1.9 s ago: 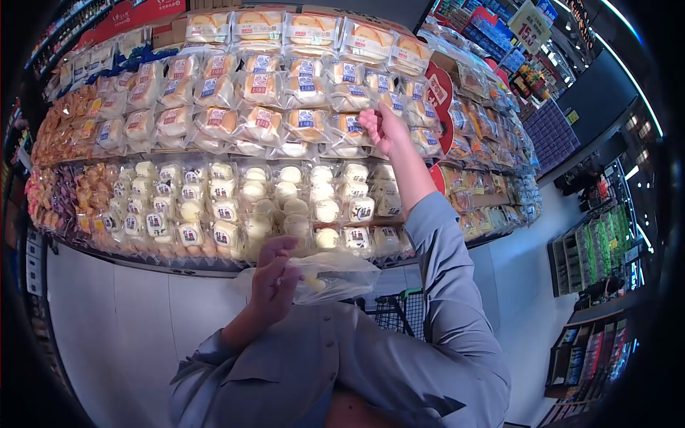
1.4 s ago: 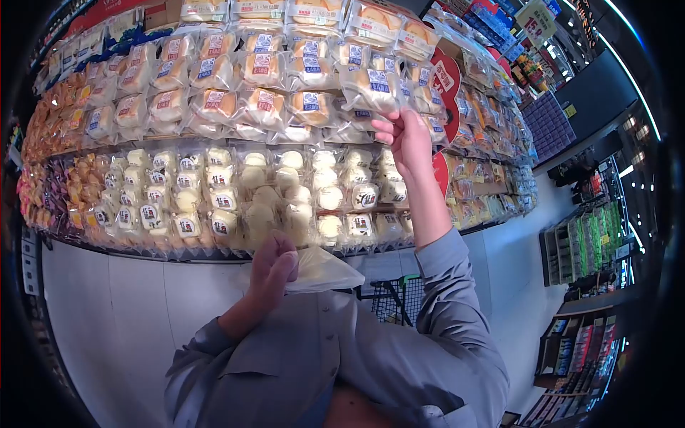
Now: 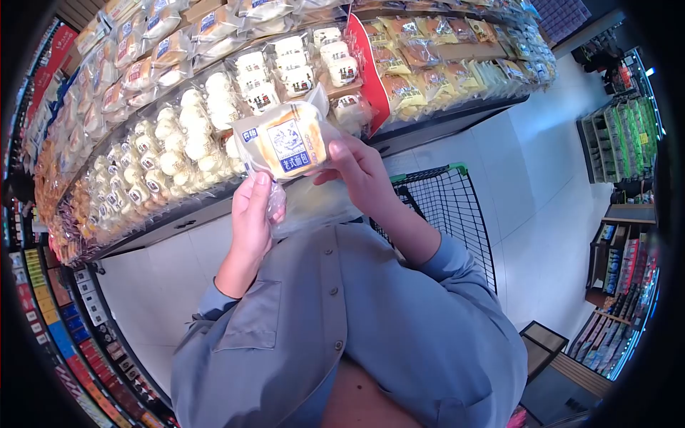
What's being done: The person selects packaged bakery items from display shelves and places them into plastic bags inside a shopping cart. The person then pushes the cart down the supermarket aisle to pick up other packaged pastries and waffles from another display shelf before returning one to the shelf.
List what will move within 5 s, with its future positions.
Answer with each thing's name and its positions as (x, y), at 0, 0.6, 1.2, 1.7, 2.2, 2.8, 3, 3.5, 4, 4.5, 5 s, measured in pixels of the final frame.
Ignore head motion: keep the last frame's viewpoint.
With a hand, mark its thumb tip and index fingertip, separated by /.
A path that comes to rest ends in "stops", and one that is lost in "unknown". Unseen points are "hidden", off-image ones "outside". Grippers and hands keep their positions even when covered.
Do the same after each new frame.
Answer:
packaged bread with blue label: (285, 142) (280, 135) (334, 139) (375, 152) (366, 198) (340, 208) (330, 197) (324, 200) (309, 194) hidden hidden
clear plastic bag: (314, 205) (304, 196) (319, 206) (343, 205) (328, 201) (324, 194) (324, 197) (342, 196) (306, 192) (206, 200) (163, 203)
left hand: (259, 173)/(279, 177) (254, 163)/(272, 168) (322, 208)/(315, 161) (305, 178)/(310, 168) (288, 164)/(301, 150) (309, 175)/(318, 151) (315, 179)/(327, 157) (316, 184)/(329, 161) (244, 179)/(260, 155) (156, 200)/(170, 173) (139, 206)/(146, 181)
right hand: (336, 141)/(312, 142) (330, 139)/(314, 132) (363, 147)/(334, 120) (421, 147)/(369, 130) (393, 214)/(352, 175) (357, 228)/(330, 195) (341, 214)/(327, 187) (323, 203)/(330, 188) (310, 205)/(322, 192) (236, 9)/(247, 1) outside

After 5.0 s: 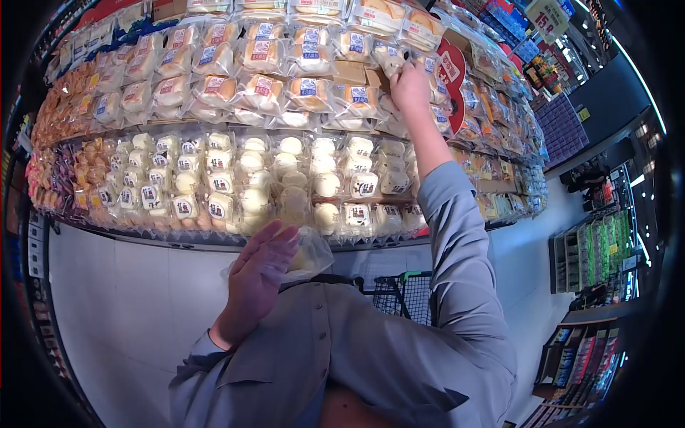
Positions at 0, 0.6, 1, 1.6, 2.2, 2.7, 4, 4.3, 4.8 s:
packaged bread with blue label: (390, 59) (354, 158) (358, 266) (424, 270) (437, 276) (431, 272) (409, 296) (388, 294) (362, 284)
clear plastic bag: (301, 255) (315, 259) (326, 273) (415, 297) (427, 306) (417, 301) (428, 288) (432, 295) (390, 289)
left hand: (263, 245)/(277, 222) (282, 231)/(302, 224) (328, 240)/(349, 244) (411, 279)/(413, 254) (428, 278)/(425, 267) (416, 275)/(410, 265) (420, 280)/(423, 261) (425, 286)/(431, 269) (405, 285)/(411, 266)
right hand: (397, 73)/(403, 69) (388, 171)/(394, 174) (396, 268)/(406, 269) (452, 264)/(439, 249) (465, 269)/(450, 261) (461, 267)/(444, 253) (415, 306)/(413, 289) (392, 302)/(386, 286) (365, 287)/(359, 274)

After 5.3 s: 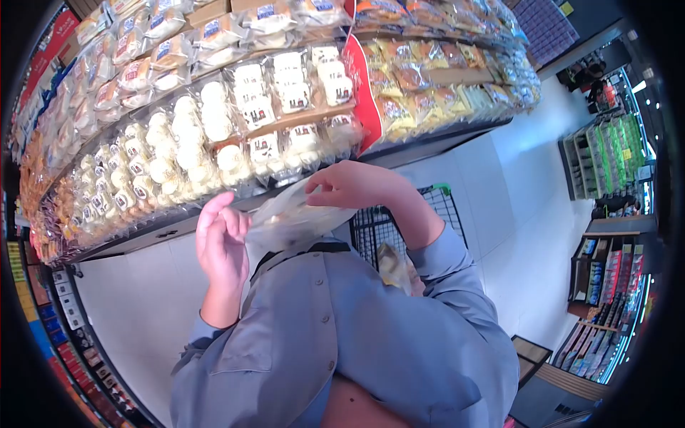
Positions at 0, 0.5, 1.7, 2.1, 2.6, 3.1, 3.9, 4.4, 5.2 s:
packaged bread with blue label: (321, 10) (308, 10) (149, 165) (175, 176) (249, 188) (369, 238) (301, 305) (400, 335) (427, 299)
clear plastic bag: (296, 217) (226, 228) (214, 209) (235, 222) (267, 233) (316, 239) (288, 300) (403, 327) (424, 281)
left hand: (220, 220)/(227, 195) (177, 230)/(184, 215) (168, 203)/(196, 196) (184, 202)/(212, 211) (241, 210)/(258, 213) (284, 211)/(286, 190) (288, 264)/(304, 257) (416, 316)/(433, 305) (454, 274)/(458, 272)
right hand: (313, 199)/(317, 192) outside/(324, 1) (226, 170)/(231, 175) (245, 203)/(245, 196) (281, 187)/(264, 178) (358, 254)/(353, 219) (290, 293)/(307, 274) (369, 310)/(391, 296) (403, 291)/(405, 285)

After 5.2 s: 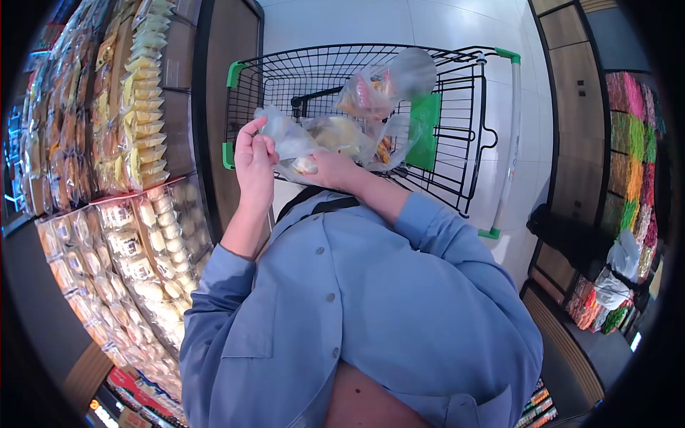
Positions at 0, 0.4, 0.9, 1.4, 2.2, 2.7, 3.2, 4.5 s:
packaged bread with blue label: (305, 165) (300, 146) hidden hidden hidden hidden hidden hidden
clear plastic bag: (293, 150) (294, 140) (291, 124) (284, 134) (284, 86) (288, 86) (296, 50) (296, 50)
wire shopping cart with green trim: (369, 123) (369, 123) (369, 123) (369, 123) (369, 123) (369, 123) (363, 123) (370, 62)
left hand: (260, 134)/(266, 122) (245, 117)/(249, 105) (237, 101)/(243, 93) (232, 101)/(237, 94) (239, 66)/(241, 61) (254, 89)/(254, 71) (250, 150)/(256, 131) (293, 105)/(291, 84)
right hand: (302, 177)/(309, 160) (299, 151)/(315, 144) (305, 111)/(313, 112) (301, 126)/(300, 126) (301, 63)/(304, 61) (309, 107)/(310, 109) (344, 158)/(348, 157) (379, 144)/(384, 139)

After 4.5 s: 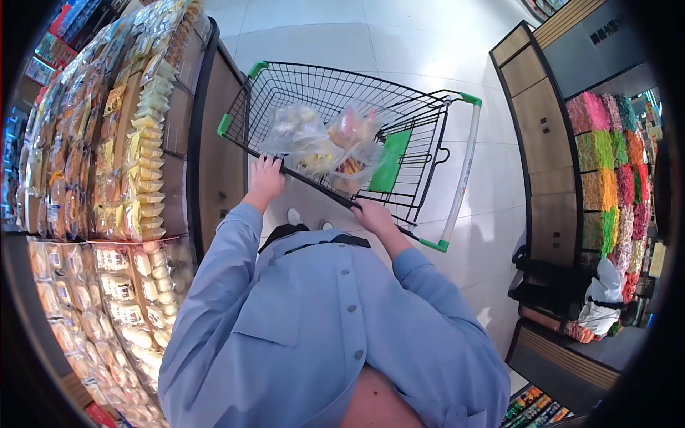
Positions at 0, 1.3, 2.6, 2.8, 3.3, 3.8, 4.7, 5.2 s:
wire shopping cart with green trim: (345, 139) (331, 127) (331, 106) (327, 81) (330, 35) outside outside outside
left hand: (280, 178)/(278, 160) (243, 122)/(249, 124) (255, 105)/(261, 96) (288, 115)/(296, 97) (301, 68)/(303, 59) (372, 48)/(363, 47) (328, 9)/(322, 12) outside
right hand: (354, 211)/(358, 206) (353, 201)/(356, 199) (344, 166)/(347, 169) (333, 135)/(338, 134) (395, 59)/(396, 57) (369, 34)/(368, 30) (345, 2)/(345, 0) outside

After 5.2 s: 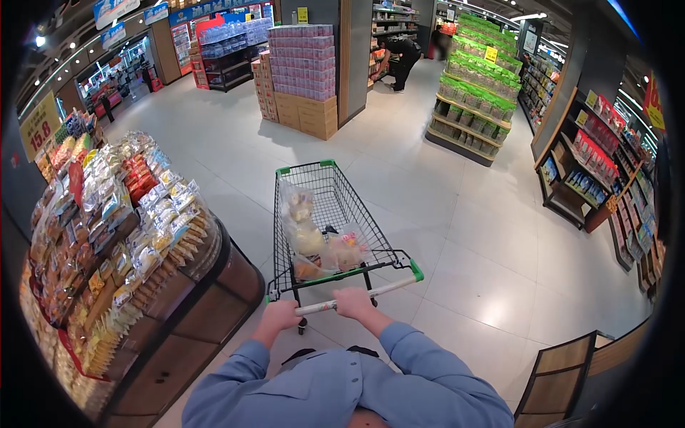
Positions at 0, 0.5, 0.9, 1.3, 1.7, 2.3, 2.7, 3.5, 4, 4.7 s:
wire shopping cart with green trim: (326, 225) (315, 195) (300, 177) (287, 156) (281, 138) (256, 121) (245, 113) (230, 104) (227, 110) (223, 125)
left hand: (298, 318)/(294, 313) (306, 280)/(303, 279) (307, 252)/(303, 255) (301, 215)/(299, 219) (294, 192)/(289, 199) (278, 160)/(277, 165) (271, 139)/(271, 144) (257, 117)/(257, 121) (266, 109)/(265, 114) (256, 165)/(255, 168)
right hand: (339, 303)/(341, 301) (346, 264)/(347, 260) (346, 232)/(346, 227) (339, 193)/(343, 189) (322, 164)/(323, 161) (295, 139)/(297, 136) (281, 124)/(286, 121) (262, 105)/(264, 102) (264, 102)/(265, 99) (260, 108)/(260, 108)

